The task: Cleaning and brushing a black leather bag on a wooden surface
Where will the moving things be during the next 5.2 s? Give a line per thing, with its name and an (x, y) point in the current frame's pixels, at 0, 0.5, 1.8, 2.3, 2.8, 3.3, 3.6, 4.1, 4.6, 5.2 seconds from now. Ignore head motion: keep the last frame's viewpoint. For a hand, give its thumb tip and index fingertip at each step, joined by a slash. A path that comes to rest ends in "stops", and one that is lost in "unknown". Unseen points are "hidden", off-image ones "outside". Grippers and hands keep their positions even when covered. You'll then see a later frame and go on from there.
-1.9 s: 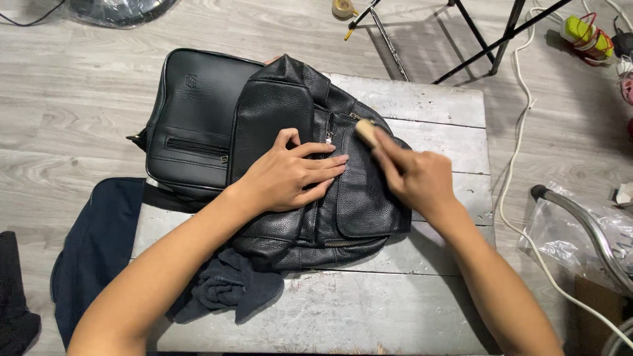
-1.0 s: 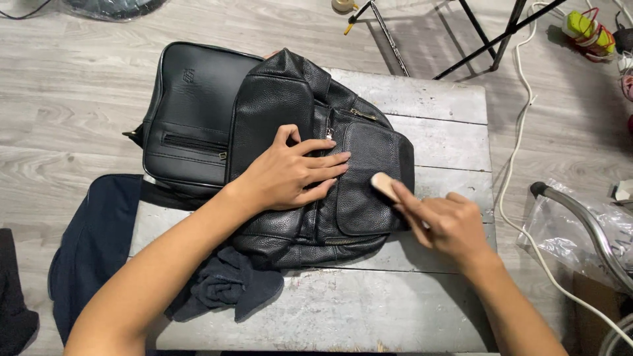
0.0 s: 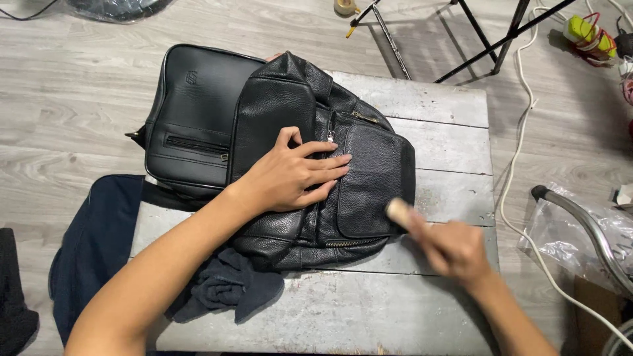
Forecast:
wooden brush with black bristles: (410, 222) (413, 168) (363, 154) (386, 144) (361, 199) (374, 171) (370, 156) (363, 214) (398, 194) (391, 242)
left hand: (333, 181)/(347, 171) (333, 183)/(346, 172) (332, 182)/(344, 175) (332, 184)/(344, 175) (331, 181)/(343, 173) (331, 181)/(341, 174) (331, 180)/(335, 176) (329, 176)/(331, 173) (331, 179)/(343, 170) (329, 184)/(343, 168)
right hand: (422, 229)/(413, 212) (418, 179)/(412, 160) (374, 162)/(357, 144) (395, 155)/(383, 132) (372, 205)/(357, 192) (383, 180)/(368, 161) (381, 161)/(364, 144) (376, 219)/(357, 207) (411, 203)/(399, 187) (400, 250)/(389, 230)

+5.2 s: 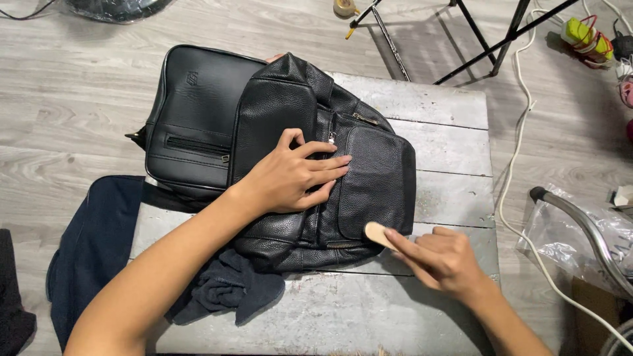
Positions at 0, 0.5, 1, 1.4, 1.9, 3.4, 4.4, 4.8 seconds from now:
wooden brush with black bristles: (392, 242) (436, 200) (443, 129) (430, 138) (428, 141) stops
crumpled dark navy cloth: (228, 288) (228, 288) (228, 288) (228, 288) (228, 288) (359, 225) (368, 186) (370, 177)
left hand: (331, 185)/(345, 169) (330, 184)/(343, 169) (330, 177)/(340, 167) (329, 176)/(338, 166) (330, 178)/(339, 167) (337, 250)/(344, 209) (333, 162)/(338, 138) (337, 167)/(340, 140)
right hand: (401, 250)/(389, 230) (444, 214)/(436, 209) (440, 143)/(445, 115) (429, 145)/(428, 122) (421, 149)/(434, 126) (372, 292)/(369, 163) (351, 202)/(346, 179) (356, 193)/(351, 169)

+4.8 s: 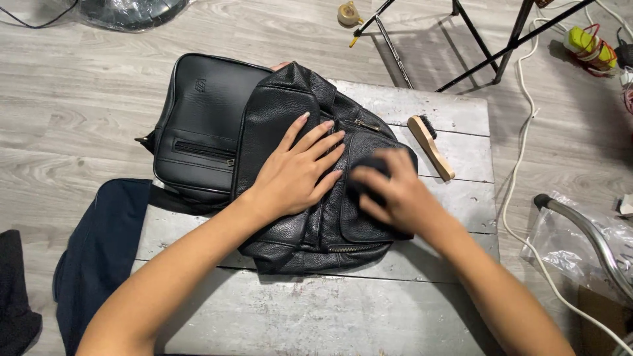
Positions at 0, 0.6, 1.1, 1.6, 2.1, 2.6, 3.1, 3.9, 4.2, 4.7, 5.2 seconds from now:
crumpled dark navy cloth: (373, 181) (375, 229) (385, 146) (414, 198) (416, 196) (383, 166) (382, 167) (343, 305) (352, 309) stops
left hand: (341, 171)/(344, 145) (345, 181)/(356, 149) (350, 192)/(356, 163) (349, 191)/(356, 166) (348, 191)/(355, 167) (348, 191)/(351, 163) (346, 188)/(352, 163) (337, 185)/(345, 164) (338, 185)/(352, 173) (340, 184)/(350, 175) (340, 177)/(347, 170)
right hand: (359, 196)/(354, 173) (365, 254)/(357, 229) (368, 159)/(370, 137) (397, 206)/(398, 184) (394, 199)/(401, 180) (366, 177)/(369, 153) (367, 181)/(368, 155) (329, 336)/(311, 286) (354, 248)/(355, 203) (349, 239)/(351, 205) (364, 232)/(364, 214)

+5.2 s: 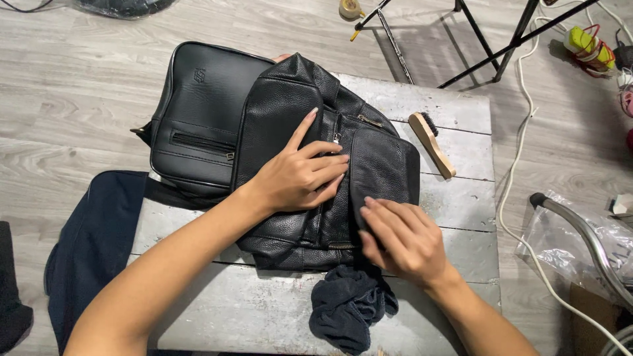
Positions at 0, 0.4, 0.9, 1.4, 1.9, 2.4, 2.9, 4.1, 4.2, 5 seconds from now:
wooden brush with black bristles: (431, 144) (431, 144) (431, 144) (438, 145) (435, 160) (430, 168) (473, 139) (322, 211) (311, 218) (272, 205)
black pebbled leather backpack: (321, 168) (321, 168) (321, 168) (321, 168) (321, 168) (321, 168) (341, 137) (345, 131) stops
left hand: (340, 173)/(347, 165) (344, 183)/(353, 176) (355, 212)/(362, 197) (357, 225)/(365, 205) (330, 155)/(339, 126) (294, 128)/(245, 106) (307, 79)/(281, 55) (322, 171)/(325, 152) (319, 163)/(323, 152) (317, 162)/(322, 154)
right hand: (365, 229)/(364, 211) (382, 229)/(382, 205) (430, 161)/(449, 146) (441, 159)/(448, 155) (431, 170)/(434, 193) (404, 190)/(414, 189) (433, 156)/(435, 162) (337, 218)/(328, 193) (332, 220)/(324, 196) (293, 206)/(286, 188)

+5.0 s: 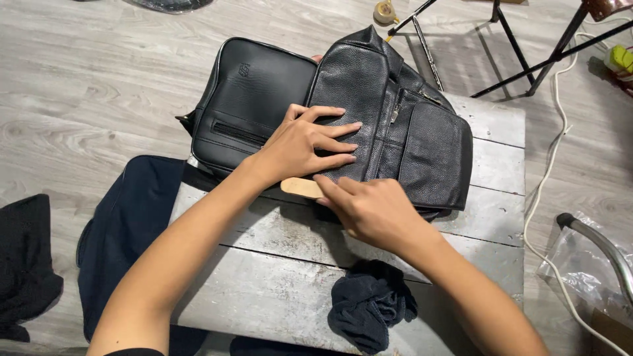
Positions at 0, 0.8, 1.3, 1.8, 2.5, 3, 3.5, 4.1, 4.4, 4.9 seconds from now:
wooden brush with black bristles: (316, 192) (348, 219) (348, 215) (357, 217) (358, 220) (394, 226) (424, 226) (423, 230) (443, 226) (429, 231)
right hand: (327, 198)/(321, 181) (374, 224)/(348, 206) (375, 220)/(350, 202) (380, 223)/(361, 204) (376, 228)/(357, 211) (409, 233)/(397, 219) (439, 235)/(430, 220) (435, 236)/(430, 225) (460, 230)/(454, 220) (446, 235)/(439, 223)

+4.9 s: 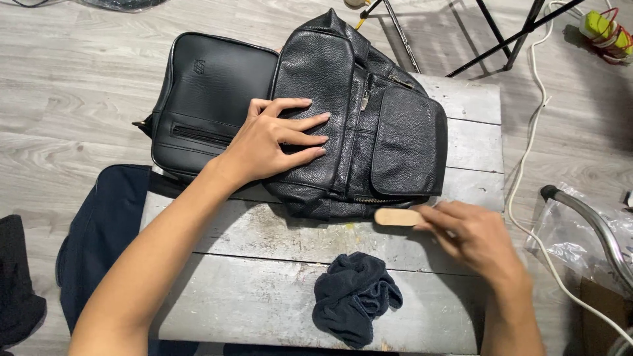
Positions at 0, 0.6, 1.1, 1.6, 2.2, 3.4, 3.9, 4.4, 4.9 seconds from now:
wooden brush with black bristles: (410, 219) (376, 210) (397, 214) (397, 215) (389, 208) (362, 219) (374, 219) (405, 220) (413, 219)
right hand: (426, 221)/(419, 210) (397, 227)/(393, 208) (415, 221)/(410, 211) (413, 223)/(406, 207) (401, 219)/(396, 202) (386, 230)/(374, 211) (394, 233)/(380, 205) (426, 226)/(412, 207) (432, 231)/(421, 207)

